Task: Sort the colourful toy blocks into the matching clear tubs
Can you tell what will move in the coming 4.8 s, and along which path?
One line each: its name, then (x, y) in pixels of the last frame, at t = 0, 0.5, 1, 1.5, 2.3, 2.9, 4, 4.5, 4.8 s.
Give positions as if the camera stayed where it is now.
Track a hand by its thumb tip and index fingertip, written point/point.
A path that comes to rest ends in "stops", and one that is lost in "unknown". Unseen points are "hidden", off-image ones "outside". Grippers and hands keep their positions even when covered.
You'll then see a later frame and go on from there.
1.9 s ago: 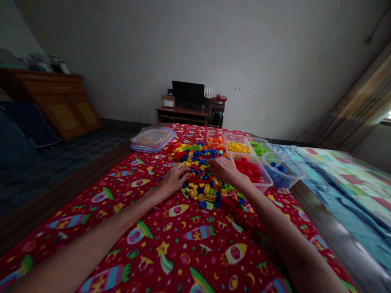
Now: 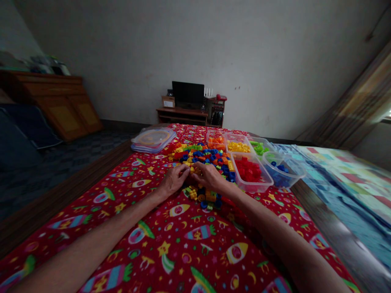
small yellow block: (192, 168) (222, 144) hidden hidden hidden hidden hidden hidden hidden
left hand: (190, 170)/(190, 174) (189, 169)/(191, 175) (190, 170)/(191, 176) (172, 165)/(177, 160) (187, 178)/(188, 172) (186, 179)/(189, 175) (181, 179)/(179, 177) (181, 184)/(178, 185) (191, 174)/(187, 170)
right hand: (192, 176)/(191, 169) (222, 148)/(221, 145) (213, 156)/(210, 153) (177, 207)/(177, 197) (209, 167)/(204, 167) (208, 168)/(202, 169) (204, 170)/(201, 164) (203, 186)/(203, 182) (201, 179)/(203, 180)

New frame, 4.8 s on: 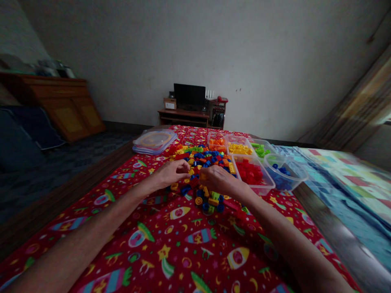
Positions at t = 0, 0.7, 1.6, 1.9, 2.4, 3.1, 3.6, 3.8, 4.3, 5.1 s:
small green block: hidden hidden hidden hidden hidden (214, 160) (227, 153) (232, 151) hidden hidden
left hand: (192, 176)/(188, 172) (186, 165)/(188, 165) (179, 172)/(185, 172) stops
right hand: (202, 182)/(204, 182) (201, 182)/(201, 180) (233, 139)/(237, 130) (232, 143)/(230, 145) (213, 170)/(212, 170) (212, 163)/(211, 162) (214, 168)/(210, 169) (229, 156)/(225, 155) unknown

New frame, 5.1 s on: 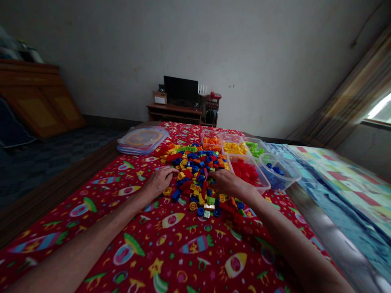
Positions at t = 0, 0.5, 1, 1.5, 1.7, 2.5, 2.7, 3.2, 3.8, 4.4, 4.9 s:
small green block: hidden hidden (207, 184) (212, 180) (213, 178) hidden hidden hidden hidden hidden hidden
left hand: (172, 174)/(179, 174) (172, 174)/(179, 174) (172, 173)/(179, 174) (172, 174)/(180, 174) (172, 174)/(180, 174) (172, 174)/(179, 174) (171, 174)/(178, 174) (188, 189)/(189, 181) (192, 175)/(192, 174) (195, 186)/(197, 184) (200, 188)/(201, 181)
right hand: (212, 186)/(209, 179) (213, 180)/(211, 176) (206, 187)/(204, 184) (212, 183)/(210, 181) (212, 182)/(205, 175) (251, 136)/(252, 134) (238, 144)/(237, 145) (208, 175)/(209, 180) (196, 184)/(197, 183) (247, 159)/(247, 158) (221, 169)/(221, 175)

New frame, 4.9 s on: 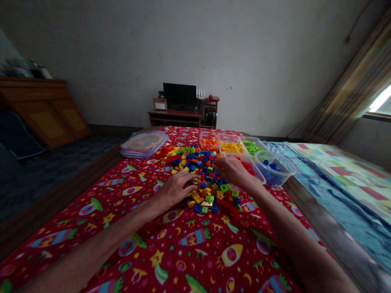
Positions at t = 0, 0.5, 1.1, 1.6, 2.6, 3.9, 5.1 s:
left hand: (197, 185)/(199, 179) (194, 174)/(192, 174) (184, 192)/(184, 188) (186, 190)/(189, 188) (195, 183)/(193, 175) (204, 181)/(209, 173) (191, 174)/(195, 173)
right hand: (217, 167)/(217, 172) (206, 171)/(205, 174) (243, 149)/(243, 155) (204, 183)/(199, 184) (201, 178)/(197, 180) (230, 156)/(227, 159) (208, 182)/(207, 185)

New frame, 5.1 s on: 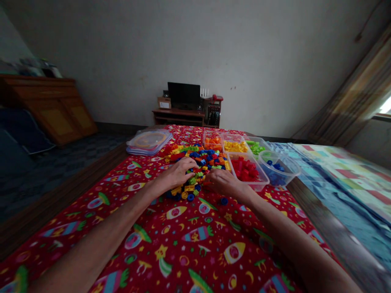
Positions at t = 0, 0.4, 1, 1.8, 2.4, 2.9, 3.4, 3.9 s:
left hand: (194, 172)/(199, 171) (203, 184)/(206, 179) (205, 172)/(205, 171) (202, 184)/(204, 178) (201, 173)/(201, 165) (198, 169)/(199, 169) (191, 166)/(193, 167) (191, 169)/(190, 161)
right hand: (211, 181)/(210, 183) (216, 171)/(212, 171) (209, 173)/(204, 169) unknown

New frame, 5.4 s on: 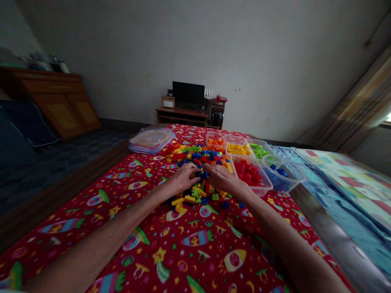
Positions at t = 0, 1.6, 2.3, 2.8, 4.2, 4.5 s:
left hand: (198, 177)/(201, 173) (198, 181)/(198, 178) (197, 173)/(199, 169) (198, 176)/(198, 177) (199, 180)/(199, 176) (200, 186)/(200, 179)
right hand: (212, 176)/(205, 173) (271, 153)/(270, 153) (213, 179)/(208, 179) (209, 175)/(204, 173) unknown

